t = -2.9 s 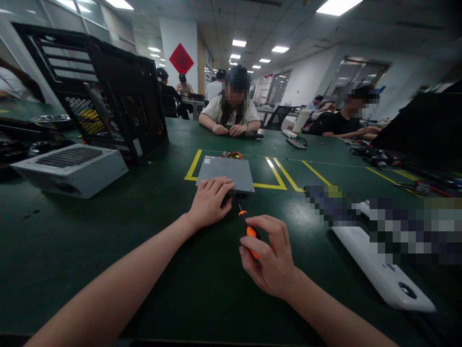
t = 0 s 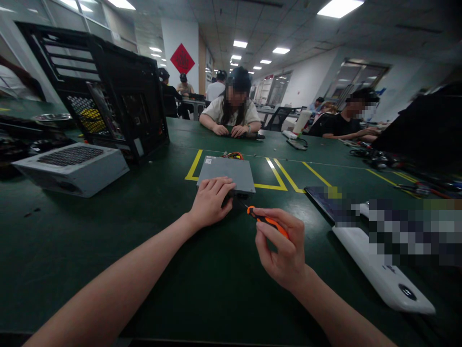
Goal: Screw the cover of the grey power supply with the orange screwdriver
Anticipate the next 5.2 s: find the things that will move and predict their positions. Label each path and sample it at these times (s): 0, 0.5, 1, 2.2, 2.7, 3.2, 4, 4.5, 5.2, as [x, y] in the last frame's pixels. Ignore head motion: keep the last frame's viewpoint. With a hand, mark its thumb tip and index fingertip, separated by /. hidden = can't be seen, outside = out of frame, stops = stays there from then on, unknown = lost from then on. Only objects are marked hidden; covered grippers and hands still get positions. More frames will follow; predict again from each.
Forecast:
orange and black screwdriver: [263, 220] [263, 221] [265, 220] [255, 227] [253, 226] [256, 225] [258, 223] [262, 222] [263, 221]
right hand: [263, 231]/[254, 223] [260, 230]/[254, 220] [263, 225]/[269, 211] [254, 239]/[247, 236] [251, 239]/[243, 238] [253, 240]/[247, 234] [258, 238]/[249, 228] [258, 233]/[257, 222] [261, 228]/[261, 215]

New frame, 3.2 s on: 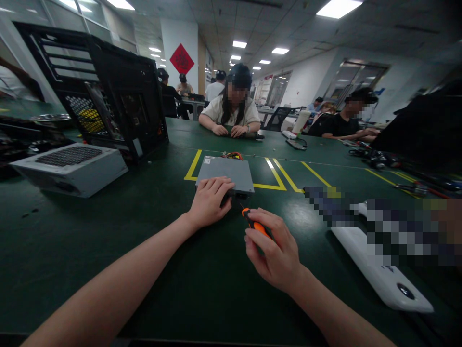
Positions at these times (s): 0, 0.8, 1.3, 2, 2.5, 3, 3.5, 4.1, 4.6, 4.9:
orange and black screwdriver: [255, 225] [257, 223] [261, 222] [262, 220] [259, 223] [261, 223] [259, 230] [252, 239] [251, 243] [249, 244]
right hand: [252, 240]/[245, 233] [256, 237]/[247, 228] [257, 233]/[255, 222] [260, 227]/[259, 214] [257, 233]/[256, 218] [262, 231]/[262, 214] [255, 237]/[252, 223] [244, 250]/[242, 238] [238, 254]/[241, 243] [237, 256]/[236, 238]

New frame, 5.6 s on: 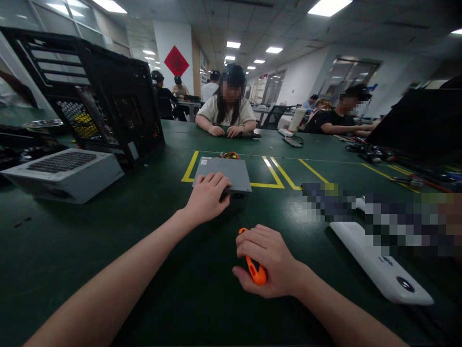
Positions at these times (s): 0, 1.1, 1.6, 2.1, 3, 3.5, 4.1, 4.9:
orange and black screwdriver: [249, 256] [276, 223] [284, 217] [291, 214] [291, 215] [289, 217] [295, 221] [273, 245]
left hand: [227, 194]/[230, 187] [222, 220]/[224, 220] [231, 220]/[232, 217] [245, 223]/[251, 210] [243, 220]/[251, 203] [245, 222]/[251, 209] [248, 220]/[241, 222] [246, 208]/[253, 203]
right hand: [236, 271]/[242, 264] [264, 217]/[263, 230] [279, 204]/[270, 223] [296, 195]/[285, 217] [294, 200]/[285, 216] [288, 204]/[281, 222] [301, 209]/[287, 224] [262, 253]/[260, 249]

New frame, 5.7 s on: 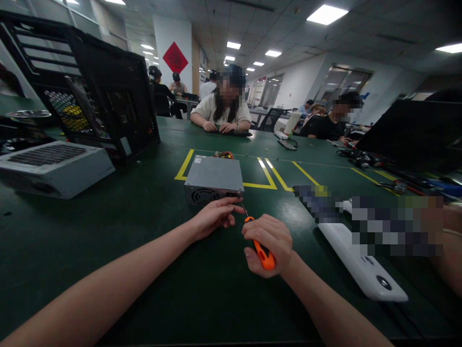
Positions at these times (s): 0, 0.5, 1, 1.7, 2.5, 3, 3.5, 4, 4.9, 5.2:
orange and black screwdriver: [258, 241] [258, 238] [253, 240] [253, 238] [260, 225] [262, 219] [265, 214] [262, 221] [264, 217] [267, 217]
left hand: [237, 208]/[243, 201] [238, 209]/[243, 201] [240, 212]/[244, 210] [225, 203]/[230, 188] stops
right hand: [247, 250]/[246, 245] [249, 241]/[246, 233] [240, 245]/[244, 234] [244, 247]/[247, 237] [259, 233]/[259, 222] [254, 223]/[254, 223] [260, 218]/[262, 211] [257, 224]/[256, 222] [262, 224]/[267, 217] [262, 220]/[266, 216]

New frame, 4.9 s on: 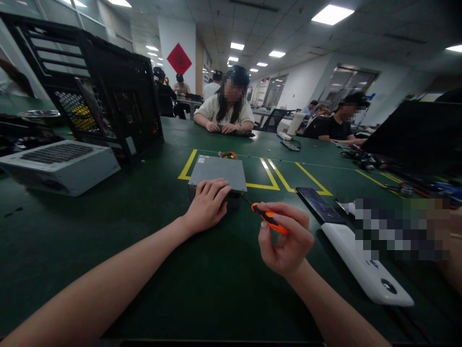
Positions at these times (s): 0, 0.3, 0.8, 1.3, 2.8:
grey power supply with coloured wires: [217, 178] [217, 178] [217, 178] [217, 178] [202, 195]
left hand: [225, 203]/[233, 188] [224, 203]/[234, 188] [225, 204]/[234, 196] [226, 207]/[240, 201] [210, 224]/[223, 202]
right hand: [265, 224]/[270, 216] [265, 220]/[269, 215] [262, 217]/[270, 212] [261, 221]/[270, 213] [273, 194]/[273, 196]

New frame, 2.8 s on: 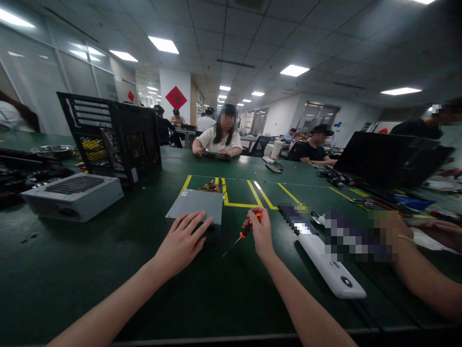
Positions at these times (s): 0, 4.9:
grey power supply with coloured wires: [196, 214] [208, 248]
left hand: [203, 237]/[213, 219] [169, 281]/[173, 289]
right hand: [250, 210]/[251, 212] [245, 255]/[236, 230]

